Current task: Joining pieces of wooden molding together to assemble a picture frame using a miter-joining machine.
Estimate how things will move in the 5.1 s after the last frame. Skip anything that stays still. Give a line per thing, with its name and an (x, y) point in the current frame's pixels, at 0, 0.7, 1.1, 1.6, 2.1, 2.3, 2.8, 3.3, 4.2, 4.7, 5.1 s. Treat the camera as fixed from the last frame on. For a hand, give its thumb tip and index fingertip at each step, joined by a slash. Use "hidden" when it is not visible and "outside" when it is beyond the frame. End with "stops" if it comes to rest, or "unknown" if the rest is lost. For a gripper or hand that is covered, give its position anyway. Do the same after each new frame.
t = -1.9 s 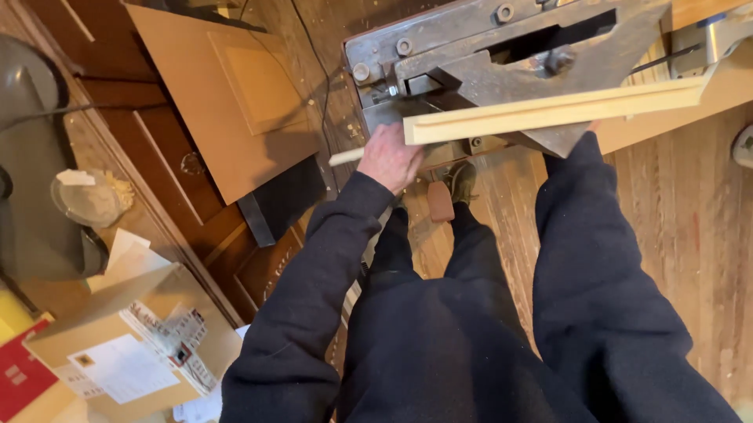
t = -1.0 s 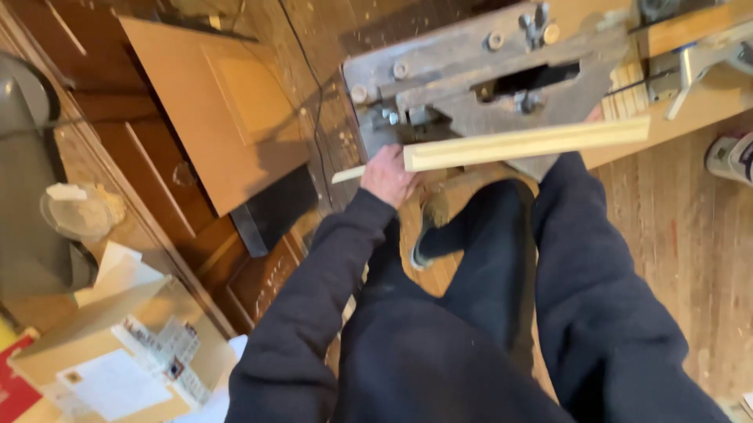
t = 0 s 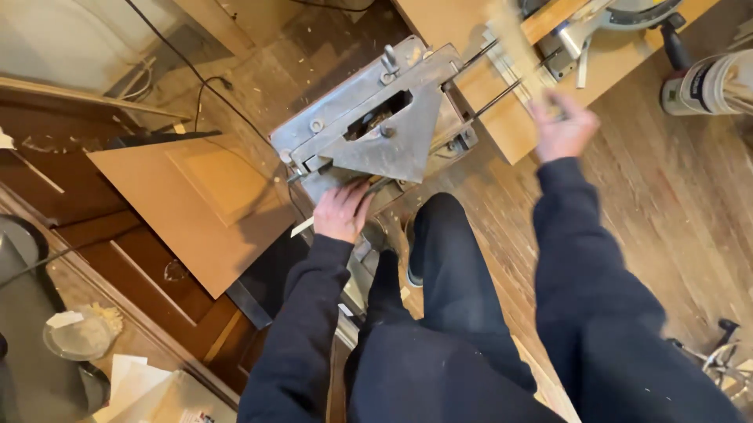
green pencil: (558, 113) (489, 86) (487, 80) (470, 127) (451, 176) hidden hidden hidden hidden hidden hidden
left hand: (368, 195)/(364, 184) (365, 197)/(361, 184) (361, 193)/(358, 180) (369, 204)/(368, 202) (368, 200)/(365, 190) (368, 202)/(364, 192) (367, 201)/(363, 189) stops
right hand: (533, 104)/(548, 95) (471, 91)/(472, 101) (476, 84)/(463, 92) (469, 97)/(469, 102) (447, 170)/(454, 159) (447, 172)/(438, 160) (433, 167)/(431, 157) (498, 88)/(486, 96) (495, 85)/(479, 103) (496, 84)/(479, 98) (494, 84)/(477, 106)

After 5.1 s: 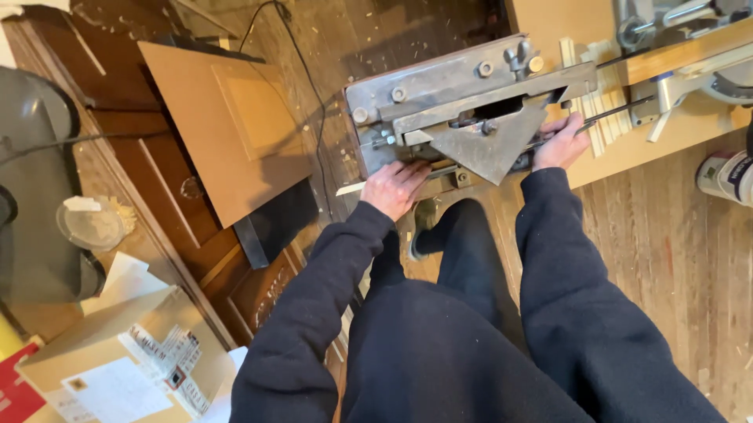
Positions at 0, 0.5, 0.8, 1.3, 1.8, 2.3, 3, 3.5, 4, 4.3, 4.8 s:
right hand: (581, 109)/(554, 125) (580, 108)/(557, 116) (578, 113)/(559, 121) (580, 110)/(554, 126) (578, 109)/(555, 118) (582, 106)/(555, 120) (584, 105)/(556, 110) (583, 110)/(555, 126) (581, 110)/(558, 112) (581, 108)/(557, 108) (578, 114)/(557, 124)

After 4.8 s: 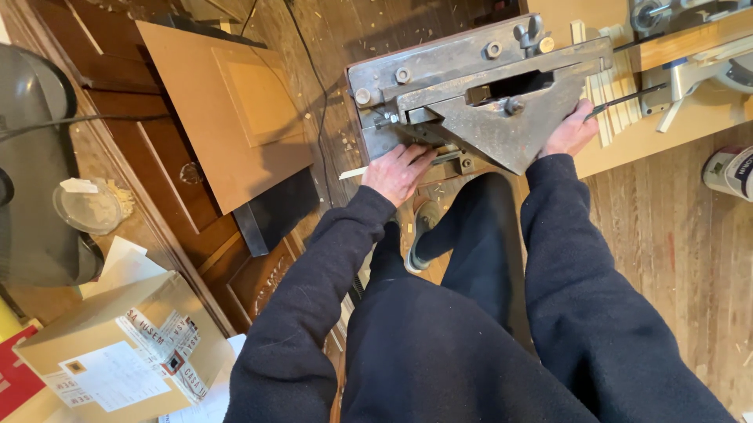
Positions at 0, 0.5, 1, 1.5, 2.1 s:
right hand: (588, 101)/(566, 111) (585, 101)/(558, 117) (591, 93)/(563, 95) (590, 92)/(564, 96) (585, 99)/(555, 114)

